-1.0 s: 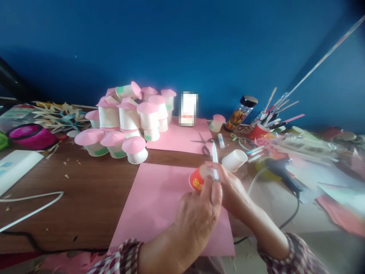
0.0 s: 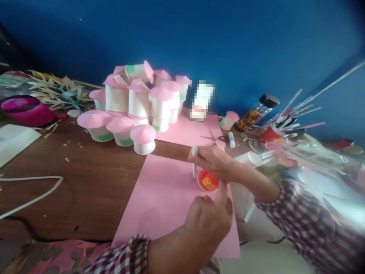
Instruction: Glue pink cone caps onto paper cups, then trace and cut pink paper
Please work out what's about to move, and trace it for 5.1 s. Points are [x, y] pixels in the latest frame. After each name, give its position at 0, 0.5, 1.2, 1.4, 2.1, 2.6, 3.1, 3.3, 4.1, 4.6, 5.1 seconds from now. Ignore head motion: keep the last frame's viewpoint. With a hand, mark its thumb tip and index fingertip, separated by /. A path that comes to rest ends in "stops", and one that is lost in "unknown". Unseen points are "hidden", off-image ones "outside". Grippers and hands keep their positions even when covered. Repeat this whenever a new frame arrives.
red paper cup: [210, 180] [210, 181] [210, 181] [210, 180] [213, 178] [214, 177] [214, 177] [214, 177] [219, 177] [220, 178] [221, 180]
white marker with green end: [194, 161] [191, 166] [191, 167] [189, 167] [191, 161] [201, 154] [212, 154] [218, 157] [242, 178] [246, 199] [237, 214]
left hand: [214, 207]/[218, 203] [213, 209]/[217, 203] [213, 209]/[217, 203] [212, 209]/[217, 202] [213, 206]/[217, 204] [211, 205]/[217, 208] [209, 203]/[214, 204] [212, 202]/[213, 199] [219, 204]/[215, 196] [222, 205]/[218, 193] [216, 203]/[218, 194]
right hand: [190, 157]/[194, 163] [184, 165]/[198, 169] [184, 169]/[194, 171] [182, 169]/[193, 171] [184, 158]/[196, 162] [197, 150]/[200, 156] [211, 151]/[212, 157] [217, 154]/[218, 160] [241, 180]/[237, 178] [245, 202]/[240, 195] [234, 217]/[231, 210]

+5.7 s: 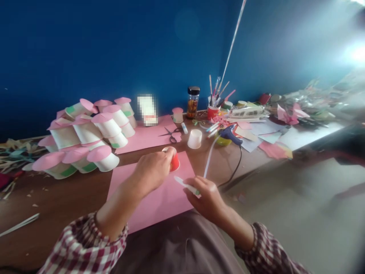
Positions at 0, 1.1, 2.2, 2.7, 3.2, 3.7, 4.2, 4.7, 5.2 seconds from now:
red paper cup: [173, 160] [174, 162] [174, 162] [175, 161] [174, 161] [165, 160] [112, 183] [122, 201] [126, 198]
white marker with green end: [188, 186] [165, 185] [175, 180] [187, 168] [203, 156] [192, 174] [186, 174] [185, 175] [158, 172]
left hand: [165, 160]/[172, 157] [167, 162]/[172, 158] [167, 161]/[173, 157] [167, 161]/[174, 155] [171, 160]/[173, 156] [158, 157]/[161, 150] [99, 192]/[97, 186] [109, 218]/[117, 204] [127, 219]/[106, 212]
right hand: [185, 189]/[183, 184] [169, 186]/[166, 184] [176, 184]/[172, 178] [189, 172]/[184, 167] [204, 163]/[197, 157] [194, 190]/[188, 187] [187, 190]/[181, 187] [186, 193]/[179, 189] [145, 203]/[147, 179]

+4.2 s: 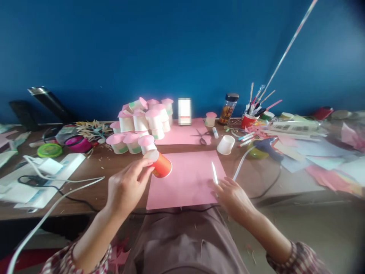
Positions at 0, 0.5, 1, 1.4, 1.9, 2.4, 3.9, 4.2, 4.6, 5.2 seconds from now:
red paper cup: [159, 164] [163, 180] [162, 180] [164, 180] [168, 175] [167, 175] stops
white marker with green end: [215, 176] [214, 176] [194, 165] [178, 163] [182, 161] [180, 160] [180, 159] [180, 159] [181, 160] [190, 158]
left hand: [151, 168]/[152, 163] [153, 190]/[161, 181] [161, 197]/[148, 186] [157, 203]/[157, 200] [160, 201]/[160, 198] [159, 201]/[159, 199] [155, 193]/[154, 193] [158, 185]/[148, 178] [164, 176]/[163, 169] [167, 181]/[167, 171]
right hand: [214, 191]/[208, 186] [213, 193]/[207, 187] [180, 188]/[184, 168] [165, 184]/[169, 166] [168, 180]/[174, 163] [167, 180]/[173, 162] [166, 179]/[171, 161] [165, 178]/[172, 162] [169, 176]/[173, 162] [182, 172]/[180, 159]

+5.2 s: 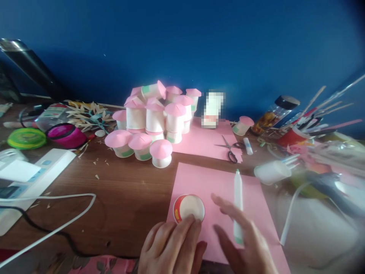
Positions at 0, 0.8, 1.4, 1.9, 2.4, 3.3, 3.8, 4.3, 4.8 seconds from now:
red paper cup: [189, 209] [181, 216] [179, 220] [181, 218] [186, 212] [187, 210] [190, 210] [195, 214] [198, 218]
white marker with green end: [238, 205] [148, 204] [147, 204] [148, 203] [153, 198] [177, 179] [200, 179] [218, 196] [231, 221]
left hand: [196, 236]/[199, 222] [192, 249]/[199, 224] [189, 248]/[200, 222] [195, 247]/[199, 223] [195, 245]/[199, 223] [195, 245]/[198, 223] [196, 239]/[199, 220] stops
right hand: [222, 226]/[221, 203] [139, 204]/[152, 205] [143, 212]/[157, 210] [145, 210]/[157, 209] [146, 200]/[159, 199] [176, 171]/[183, 178] [201, 178]/[202, 180] [223, 197]/[221, 198] [237, 223]/[232, 219]

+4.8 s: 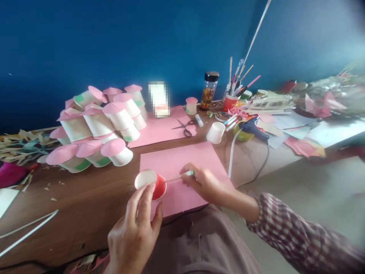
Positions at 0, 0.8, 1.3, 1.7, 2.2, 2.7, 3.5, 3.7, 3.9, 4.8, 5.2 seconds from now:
red paper cup: [151, 184] [151, 187] [153, 189] [153, 190] [153, 189] [154, 189] [153, 188] [153, 188] [153, 188] [145, 186] [184, 192]
white marker with green end: [181, 177] [179, 228] [145, 231] [145, 223] [144, 220] [145, 219] [168, 219] [176, 211] [180, 195] [209, 177] [237, 174]
left hand: [155, 202]/[152, 182] [140, 208]/[152, 182] [136, 207]/[153, 184] [137, 208]/[152, 184] [138, 208]/[152, 184] [139, 206]/[153, 183] [138, 208]/[152, 183] [138, 208]/[153, 183] [139, 207]/[152, 183] [139, 197]/[141, 186] [182, 205]/[189, 196]
right hand: [185, 176]/[182, 176] [181, 237]/[176, 231] [148, 246]/[143, 237] [147, 239]/[145, 232] [147, 236]/[145, 231] [148, 233]/[147, 230] [171, 227]/[166, 219] [177, 215]/[171, 209] [184, 196]/[178, 193] [214, 186]/[208, 179] [242, 182]/[237, 174]

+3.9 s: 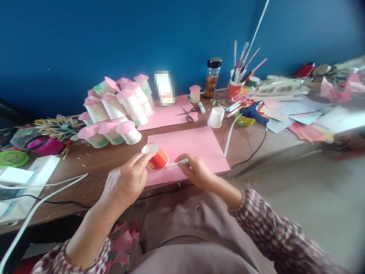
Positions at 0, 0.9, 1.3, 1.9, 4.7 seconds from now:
red paper cup: [155, 156] [149, 154] [178, 157] [177, 153] [173, 148]
white marker with green end: [177, 163] [201, 149] [225, 144] [194, 134] [192, 136]
left hand: [144, 167]/[154, 152] [144, 159]/[145, 153] [176, 165]/[182, 159] [177, 175]/[179, 168] [164, 175]/[168, 173]
right hand: [180, 164]/[176, 162] [205, 155]/[200, 150] [229, 151]/[225, 145] [186, 160]/[189, 141] [183, 157]/[185, 144]

